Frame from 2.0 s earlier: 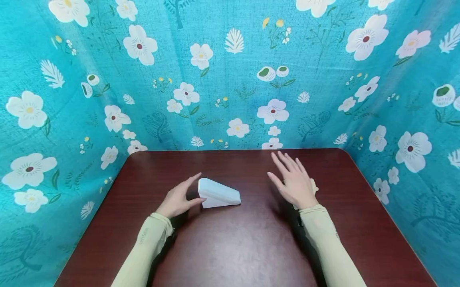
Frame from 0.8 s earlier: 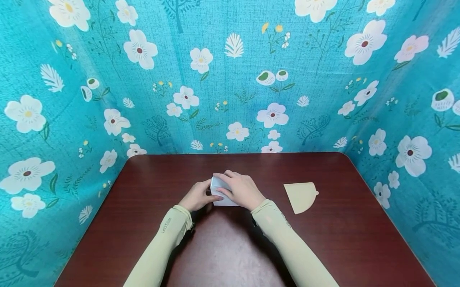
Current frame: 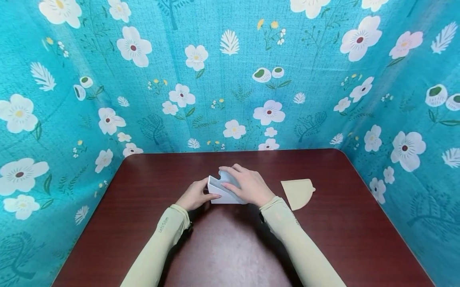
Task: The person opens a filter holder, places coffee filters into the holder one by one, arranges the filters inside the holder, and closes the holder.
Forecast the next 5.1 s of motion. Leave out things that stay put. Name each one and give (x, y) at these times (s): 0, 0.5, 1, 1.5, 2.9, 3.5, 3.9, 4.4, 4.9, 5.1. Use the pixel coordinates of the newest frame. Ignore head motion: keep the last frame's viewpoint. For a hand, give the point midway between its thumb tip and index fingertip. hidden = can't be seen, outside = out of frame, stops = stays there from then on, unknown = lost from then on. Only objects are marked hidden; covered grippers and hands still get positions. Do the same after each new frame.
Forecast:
right hand: (225, 177) (230, 174) (236, 173) (241, 172) (255, 172) (260, 172) (263, 174) (266, 175) (271, 177) (274, 178)

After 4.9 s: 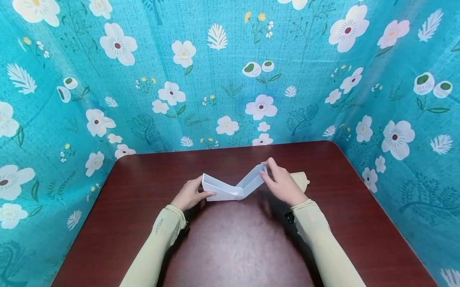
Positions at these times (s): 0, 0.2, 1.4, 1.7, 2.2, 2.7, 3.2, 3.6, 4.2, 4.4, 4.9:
brown paper coffee filter: (300, 180) (300, 180) (300, 180) (300, 180) (300, 180) (300, 180) (300, 180) (291, 187) (293, 187) (292, 189) (295, 193)
left hand: (217, 188) (217, 189) (216, 187) (216, 187) (214, 175) (245, 186) (277, 207) (284, 212) stops
right hand: (265, 171) (268, 172) (270, 173) (269, 172) (278, 164) (295, 162) (302, 171) (300, 178) (300, 183) (299, 184) (303, 183)

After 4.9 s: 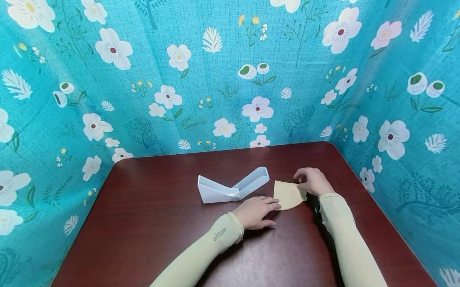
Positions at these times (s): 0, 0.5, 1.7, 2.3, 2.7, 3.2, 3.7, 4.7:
brown paper coffee filter: (289, 195) (288, 190) (284, 182) (283, 184) (282, 183) (277, 179) (271, 178) (266, 181)
left hand: (282, 215) (283, 215) (278, 205) (279, 200) (281, 196) (279, 192) (273, 182) (269, 179)
right hand: (301, 184) (302, 184) (306, 181) (313, 181) (311, 180) (311, 177) (302, 177) (298, 179)

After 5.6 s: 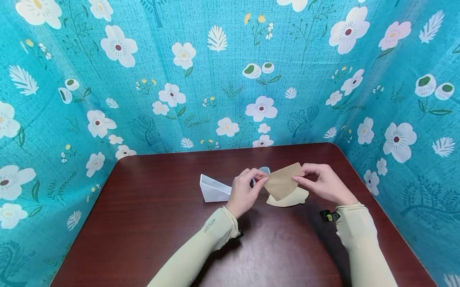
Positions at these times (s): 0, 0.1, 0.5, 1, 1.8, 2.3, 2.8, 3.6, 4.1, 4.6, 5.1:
brown paper coffee filter: (282, 181) (282, 181) (283, 183) (281, 182) (281, 180) (282, 182) (278, 182) (274, 180) (252, 174) (232, 171) (225, 173)
left hand: (272, 178) (272, 178) (272, 179) (272, 178) (272, 177) (272, 180) (269, 177) (264, 173) (243, 165) (225, 162) (219, 162)
right hand: (299, 180) (298, 181) (297, 181) (295, 182) (295, 183) (294, 179) (292, 179) (287, 177) (267, 172) (245, 169) (237, 169)

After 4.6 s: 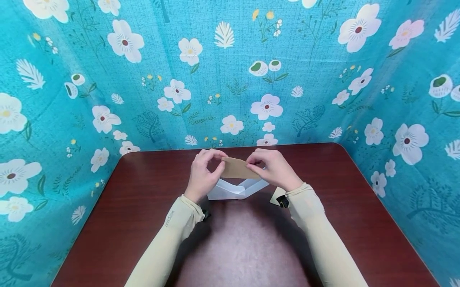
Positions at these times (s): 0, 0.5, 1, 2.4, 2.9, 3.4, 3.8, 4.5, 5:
brown paper coffee filter: (237, 169) (230, 171) (227, 174) (224, 181) stops
left hand: (230, 159) (224, 160) (221, 162) (217, 169) (217, 172) (218, 172) (222, 171) (269, 201) (278, 217)
right hand: (250, 167) (242, 167) (235, 169) (226, 175) (226, 177) (226, 177) (236, 171) (289, 163) (294, 176)

